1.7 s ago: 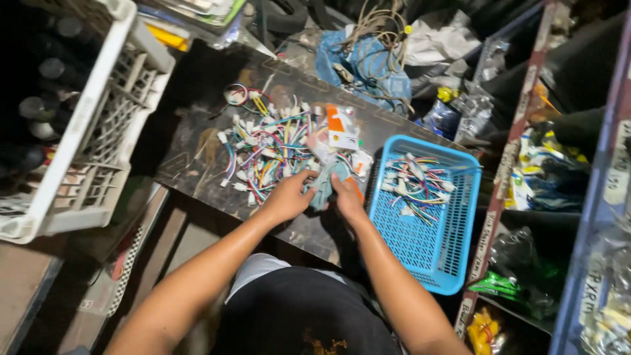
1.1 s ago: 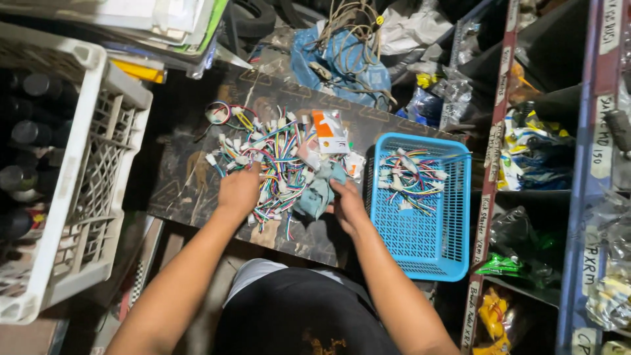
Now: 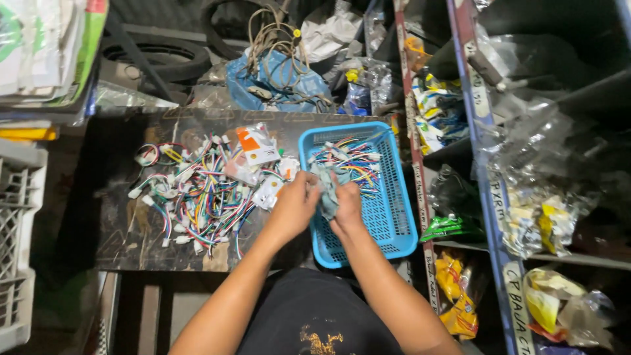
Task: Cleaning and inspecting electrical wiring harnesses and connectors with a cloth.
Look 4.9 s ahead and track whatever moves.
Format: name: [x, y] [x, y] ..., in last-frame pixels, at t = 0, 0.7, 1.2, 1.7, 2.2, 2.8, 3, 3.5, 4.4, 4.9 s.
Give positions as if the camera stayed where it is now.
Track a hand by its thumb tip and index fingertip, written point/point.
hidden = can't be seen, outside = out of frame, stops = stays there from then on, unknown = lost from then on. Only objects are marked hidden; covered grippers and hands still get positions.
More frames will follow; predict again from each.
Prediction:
light blue-green cloth: [326, 192] [352, 194] [341, 191] [350, 192] [331, 193] [358, 197] [335, 195] [324, 198] [340, 190] [390, 172]
multicolored wire harness with white connectors: [318, 173] [364, 162] [336, 178] [343, 174] [345, 162] [342, 162] [348, 163] [342, 168] [325, 171] [332, 162]
left hand: [316, 188]/[310, 183] [349, 182]/[344, 180] [335, 186]/[325, 174] [337, 190]/[326, 186] [328, 187]/[323, 178] [335, 177]/[324, 169] [334, 180]/[332, 168] [317, 193]/[321, 179] [323, 186]/[318, 178] [333, 174]/[341, 175]
right hand: [332, 174]/[320, 176] [362, 175]/[347, 172] [344, 176]/[336, 176] [354, 164]/[348, 164] [338, 175]/[333, 172] [370, 174]/[353, 171] [350, 176]/[340, 168] [333, 180]/[329, 177] [340, 173]/[323, 168] [417, 165]/[394, 157]

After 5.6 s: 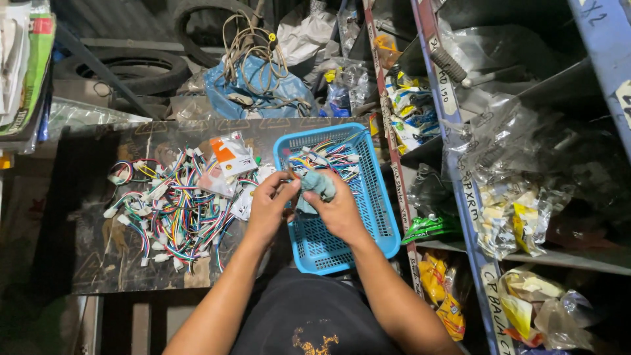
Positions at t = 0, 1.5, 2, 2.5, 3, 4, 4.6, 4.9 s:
light blue-green cloth: [315, 187] [347, 209] [249, 217] [196, 222] [194, 249] [300, 184] [305, 195] [269, 192]
multicolored wire harness with white connectors: [294, 185] [314, 207] [307, 198] [307, 198] [307, 198] hidden hidden hidden
yellow, blue and white wire harness with white connector: hidden hidden hidden [168, 216] [175, 218] [300, 191] [301, 204] [261, 190]
left hand: [297, 186]/[299, 181] [316, 199]/[312, 186] [219, 229]/[218, 225] [166, 225]/[169, 219] [165, 203]/[184, 200] [286, 192]/[280, 195] [296, 180]/[288, 173] [249, 169]/[249, 166]
right hand: [306, 192]/[308, 184] [346, 201]/[339, 197] [245, 215]/[248, 223] [195, 211]/[179, 190] [184, 239]/[175, 236] [309, 177]/[300, 177] [298, 191]/[295, 180] [273, 194]/[270, 183]

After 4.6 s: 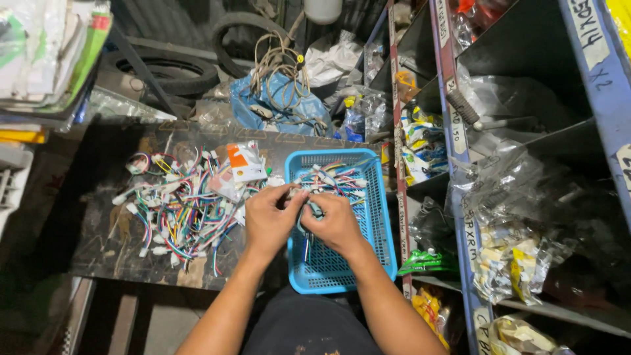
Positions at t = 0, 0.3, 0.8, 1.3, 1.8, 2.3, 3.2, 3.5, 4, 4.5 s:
light blue-green cloth: [311, 210] [276, 202] [272, 196] [245, 203] [305, 213] [359, 206] [332, 222] [346, 207] [327, 201] [325, 214]
yellow, blue and white wire harness with white connector: [306, 219] [269, 199] [190, 161] [249, 179] [317, 200] [317, 194] [347, 212] [349, 200] [352, 205] [350, 193]
left hand: [304, 195]/[297, 186] [261, 177]/[261, 174] [174, 156]/[170, 145] [234, 187]/[226, 180] [289, 216]/[291, 205] [291, 220]/[290, 213] [320, 230]/[318, 239] [327, 230]/[330, 239] [330, 223]/[335, 240] [325, 217]/[333, 233]
right hand: [304, 206]/[303, 194] [279, 205]/[279, 194] [279, 193]/[276, 191] [246, 199]/[243, 189] [300, 209]/[300, 205] [379, 198]/[379, 193] [337, 214]/[334, 213] [356, 198]/[353, 194] [353, 206]/[347, 203] [343, 211]/[330, 207]

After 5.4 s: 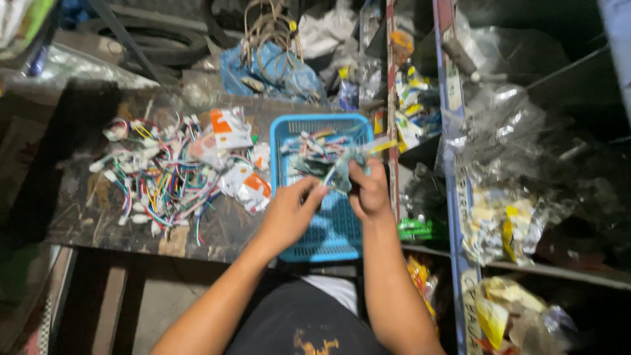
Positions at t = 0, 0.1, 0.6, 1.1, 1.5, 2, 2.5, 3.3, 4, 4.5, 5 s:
light blue-green cloth: [347, 168] [334, 167] [326, 170] [346, 157] [366, 155] [327, 162] [324, 157] [327, 159] [351, 163] [334, 159] [308, 196]
yellow, blue and white wire harness with white connector: [355, 158] [345, 141] [336, 160] [334, 153] [324, 145] [327, 141] [338, 160] [342, 153] [336, 159] [319, 168] [303, 151]
left hand: [324, 185]/[323, 187] [321, 178]/[321, 178] [329, 182]/[320, 176] [317, 167]/[315, 161] [294, 153]/[297, 156] [305, 157]/[307, 160] [327, 172]/[322, 171] [323, 168]/[318, 172] [321, 172]/[319, 171] [318, 170]/[317, 171] [302, 162]/[298, 160]
right hand: [350, 161]/[347, 151] [330, 167]/[329, 159] [336, 163]/[330, 161] [370, 156]/[359, 143] [377, 157]/[363, 148] [339, 159]/[324, 155] [333, 166]/[326, 156] [329, 163]/[322, 160] [360, 152]/[353, 146] [349, 152]/[335, 146] [303, 180]/[298, 177]

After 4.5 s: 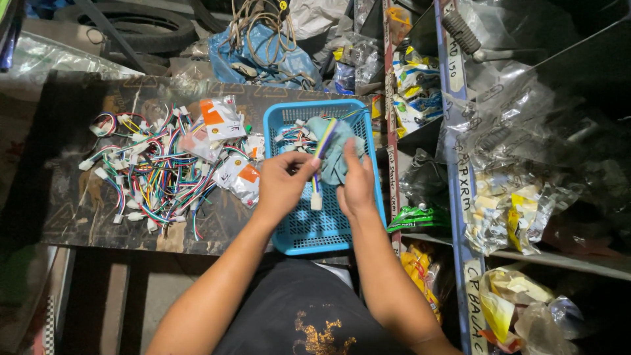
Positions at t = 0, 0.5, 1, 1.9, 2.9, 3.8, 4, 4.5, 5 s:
light blue-green cloth: [335, 150] [309, 189] [322, 199] [324, 170] [356, 180] [329, 163] [321, 159] [330, 173] [291, 192]
yellow, blue and white wire harness with white connector: [319, 160] [303, 143] [329, 141] [344, 146] [362, 159] [317, 124] [299, 112] [317, 162] [262, 171]
left hand: [318, 163]/[317, 163] [301, 155]/[298, 153] [313, 181]/[311, 176] [319, 181]/[314, 171] [335, 191]/[333, 186] [307, 163]/[306, 151] [294, 161]/[289, 147] [305, 195]/[302, 188] [280, 185]/[279, 181]
right hand: [350, 142]/[336, 136] [303, 173]/[298, 170] [327, 158]/[319, 160] [326, 164]/[322, 160] [376, 151]/[366, 147] [343, 155]/[332, 153] [338, 160]/[321, 157] [348, 164]/[340, 157] [295, 186]/[298, 161]

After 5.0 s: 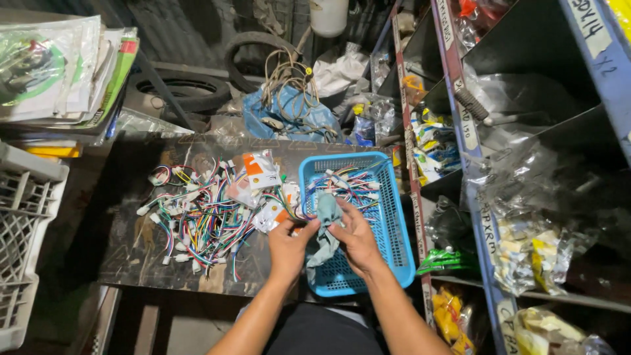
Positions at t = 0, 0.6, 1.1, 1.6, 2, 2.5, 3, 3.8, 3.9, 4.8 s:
light blue-green cloth: [325, 229] [305, 219] [301, 225] [284, 255] [325, 244] [305, 246] [292, 246] [290, 258] [290, 257] [276, 235]
yellow, blue and white wire harness with white connector: [294, 210] [279, 207] [266, 206] [321, 205] [350, 204] stops
red, white and blue wire harness with white connector: [237, 254] [237, 254] [237, 254] [237, 254] [237, 254] [237, 254] [228, 227] [240, 219] stops
left hand: [315, 223]/[314, 220] [294, 214]/[294, 212] [278, 209]/[279, 204] [299, 218]/[299, 214] [315, 219]/[311, 202] [295, 242]/[292, 237] [238, 229]/[237, 221] [241, 214]/[249, 216] [243, 216]/[250, 219] [253, 229]/[238, 217]
right hand: [329, 223]/[331, 201] [296, 223]/[303, 205] [312, 216]/[310, 215] [291, 230]/[299, 220] [331, 211]/[324, 216] [303, 239]/[302, 225] [296, 229]/[300, 215] [295, 236]/[295, 227] [295, 237]/[294, 227] [288, 236]/[284, 224]

